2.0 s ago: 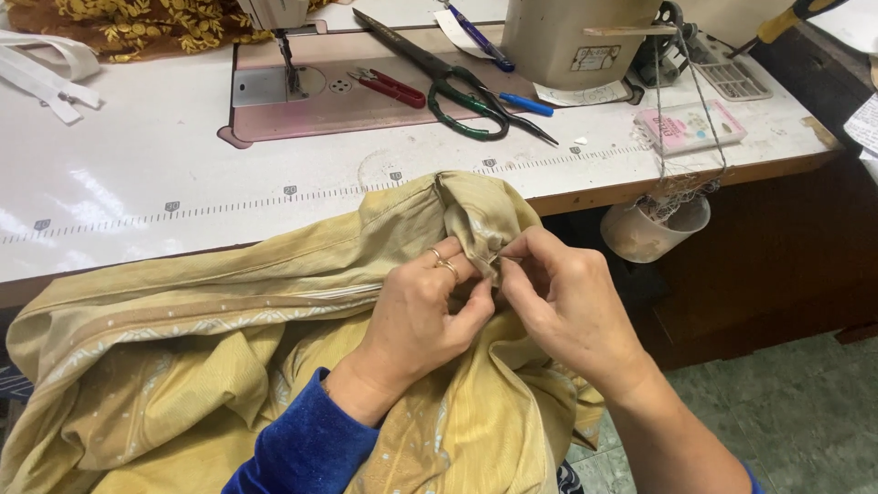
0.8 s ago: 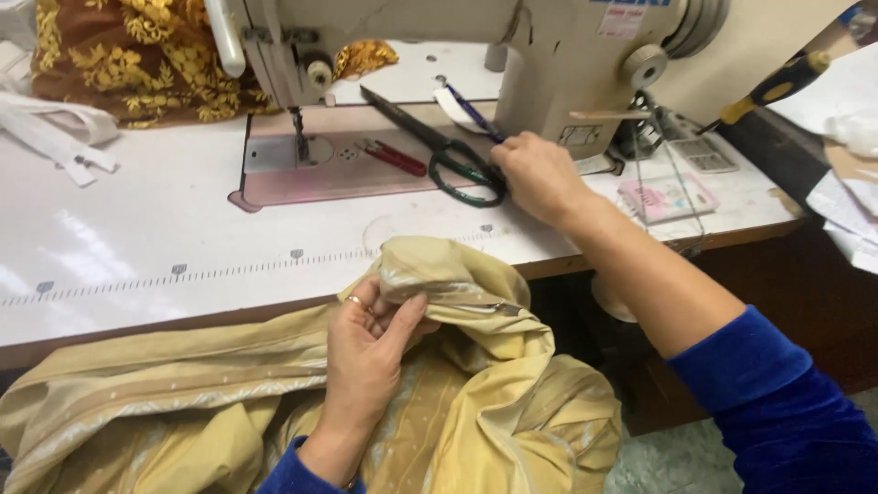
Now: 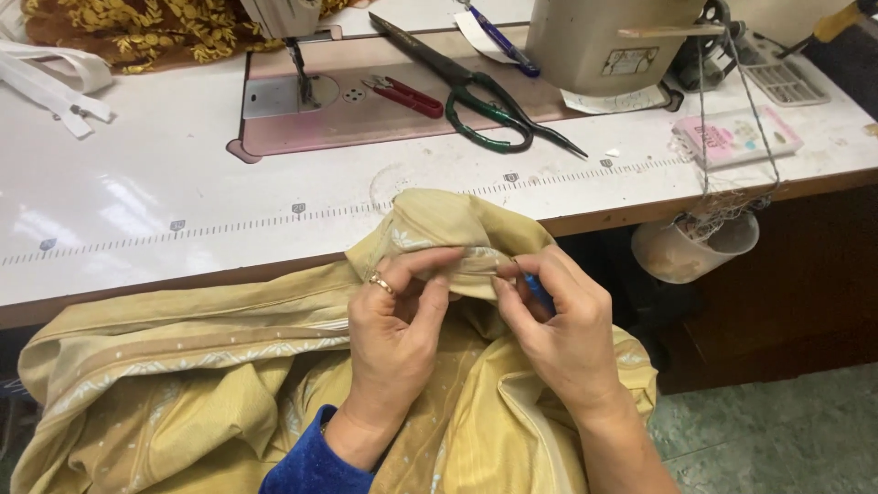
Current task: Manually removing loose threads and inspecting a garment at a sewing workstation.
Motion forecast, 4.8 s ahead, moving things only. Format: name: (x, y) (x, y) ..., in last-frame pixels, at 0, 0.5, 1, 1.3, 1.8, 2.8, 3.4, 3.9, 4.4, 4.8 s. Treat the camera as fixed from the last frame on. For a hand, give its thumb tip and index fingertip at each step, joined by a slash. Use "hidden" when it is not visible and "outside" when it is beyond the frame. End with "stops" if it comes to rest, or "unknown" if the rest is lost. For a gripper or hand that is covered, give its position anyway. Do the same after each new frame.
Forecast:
blue seam ripper: (535, 287) (530, 281) (513, 334) (521, 334) (501, 323) (533, 344) (531, 343) stops
left hand: (446, 273)/(457, 254) (453, 287)/(464, 258) (467, 285)/(458, 253) (465, 293)/(451, 249) (468, 297)/(440, 241) (463, 298)/(433, 238) (462, 299)/(433, 238) (462, 300)/(446, 241) (468, 301)/(452, 240) (477, 302)/(457, 244)
right hand: (499, 277)/(502, 281) (506, 268)/(501, 265) (495, 312)/(490, 315) (493, 307)/(497, 315) (475, 314)/(478, 321) (498, 309)/(482, 281) (493, 313)/(481, 285) (488, 317)/(489, 279) (493, 313)/(494, 283) (502, 304)/(492, 281)

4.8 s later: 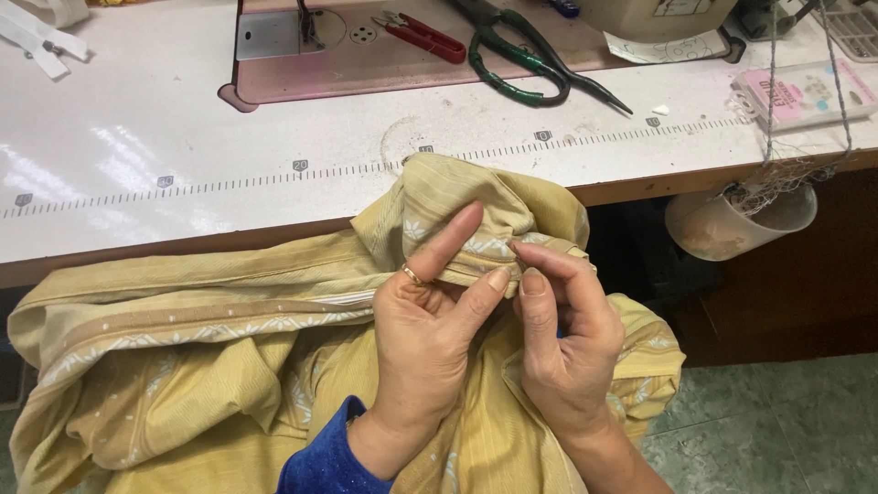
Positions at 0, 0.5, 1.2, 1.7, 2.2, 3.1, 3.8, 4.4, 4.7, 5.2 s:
left hand: (506, 275)/(484, 208) (503, 276)/(475, 206) (500, 279)/(469, 212) (499, 282)/(467, 213) (499, 282)/(467, 212) (504, 288)/(480, 220) (496, 280)/(468, 213) stops
right hand: (534, 279)/(522, 252) (546, 268)/(533, 239) (522, 288)/(512, 249) (521, 288)/(502, 250) (525, 292)/(507, 255) (523, 281)/(513, 263) (525, 292)/(514, 253) stops

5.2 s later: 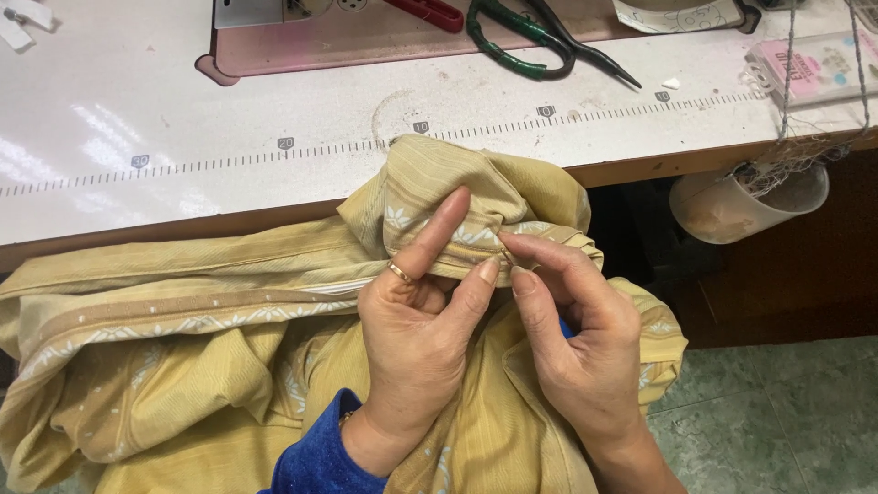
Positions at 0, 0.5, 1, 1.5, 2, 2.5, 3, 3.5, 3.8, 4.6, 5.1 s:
blue seam ripper: (562, 322) (562, 322) (562, 324) (558, 325) (560, 328) (557, 328) (549, 313) (541, 298) (582, 280) (576, 326) (558, 327)
left hand: (491, 268)/(461, 197) (493, 270)/(463, 198) (492, 269)/(459, 198) (497, 272)/(464, 204) (493, 270)/(459, 201) (498, 273)/(467, 202) (511, 278)/(482, 210) (508, 279)/(482, 210) (504, 278)/(477, 208) (500, 271)/(470, 202) (498, 270)/(469, 205)
right hand: (520, 277)/(509, 241) (526, 272)/(509, 242) (519, 278)/(509, 243) (524, 274)/(510, 245) (519, 280)/(509, 245) (522, 279)/(515, 247) (550, 267)/(521, 256) (543, 260)/(518, 255) (594, 239)/(545, 242) (526, 276)/(516, 247) (520, 278)/(519, 246)

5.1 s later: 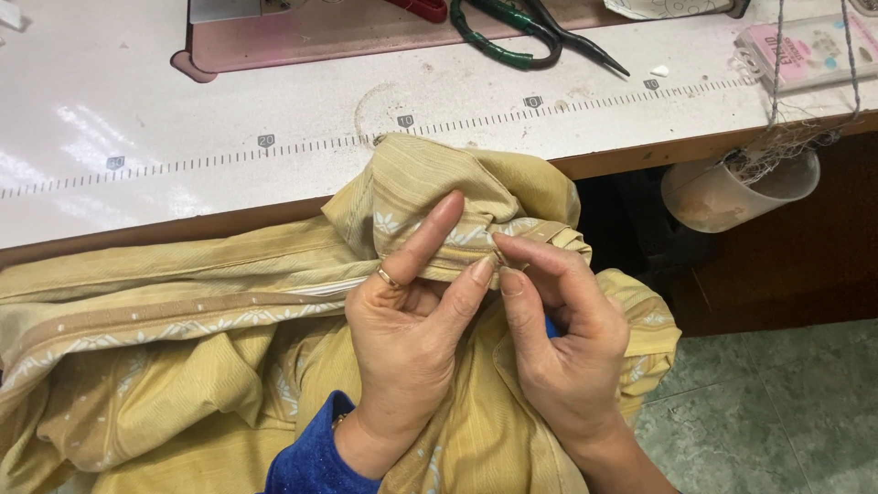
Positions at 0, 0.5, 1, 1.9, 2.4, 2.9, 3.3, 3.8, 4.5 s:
blue seam ripper: (549, 324) (558, 324) (567, 323) (556, 323) (553, 326) (550, 329) (551, 327) (547, 324) hidden
right hand: (509, 276)/(507, 243) (528, 262)/(518, 251) (518, 275)/(507, 242) (516, 271)/(506, 245) (545, 264)/(538, 240) (501, 279)/(494, 245) (502, 277)/(496, 247) (508, 274)/(501, 245) (523, 258)/(502, 238)

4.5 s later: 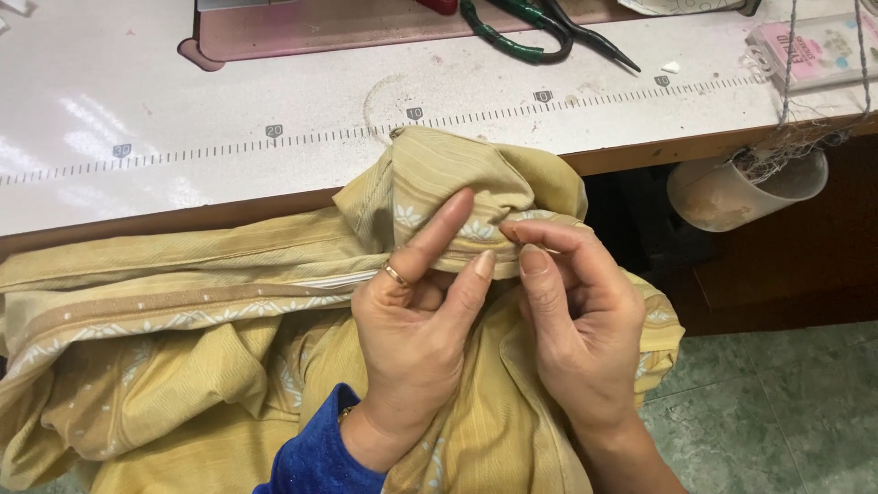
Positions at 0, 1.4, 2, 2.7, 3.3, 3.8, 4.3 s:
blue seam ripper: hidden (575, 323) (561, 318) (541, 290) (581, 324) (574, 322) hidden
left hand: (487, 263)/(464, 200) (488, 266)/(466, 206) (491, 271)/(473, 212) (500, 271)/(484, 213) (487, 267)/(469, 208) stops
right hand: (532, 253)/(511, 233) (526, 268)/(516, 236) (527, 264)/(519, 241) (545, 246)/(518, 250) (525, 271)/(515, 236) (523, 268)/(514, 238) (573, 243)/(544, 239)

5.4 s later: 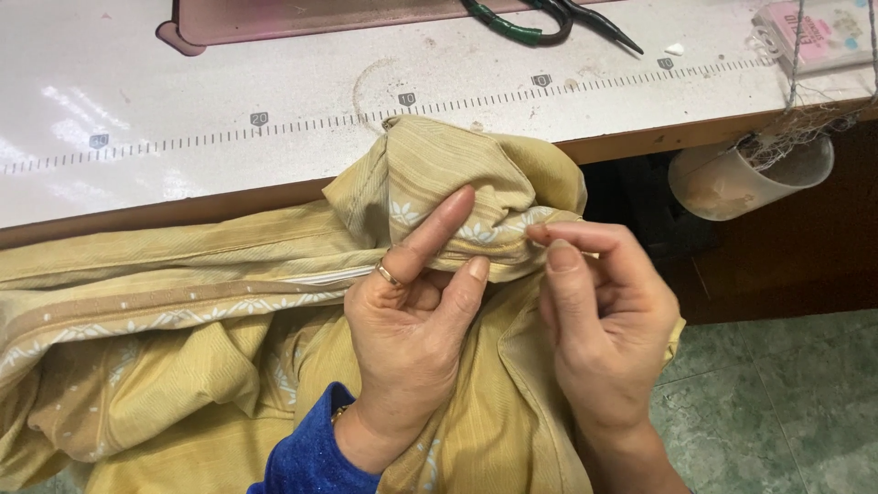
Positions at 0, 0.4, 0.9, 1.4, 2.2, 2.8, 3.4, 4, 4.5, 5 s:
left hand: (483, 263)/(463, 201) (486, 264)/(458, 196) (488, 266)/(461, 204) (492, 270)/(468, 209) (488, 266)/(463, 201) (486, 266)/(465, 207) (483, 266)/(463, 207) (494, 271)/(478, 211) (483, 270)/(467, 211) (485, 269)/(468, 211)
right hand: (560, 248)/(546, 240) (515, 280)/(513, 231) (511, 274)/(510, 221) (509, 268)/(498, 233) (521, 270)/(506, 226) (519, 269)/(503, 229) (513, 272)/(500, 230) (520, 257)/(504, 241) (518, 277)/(504, 236) (515, 277)/(502, 235)

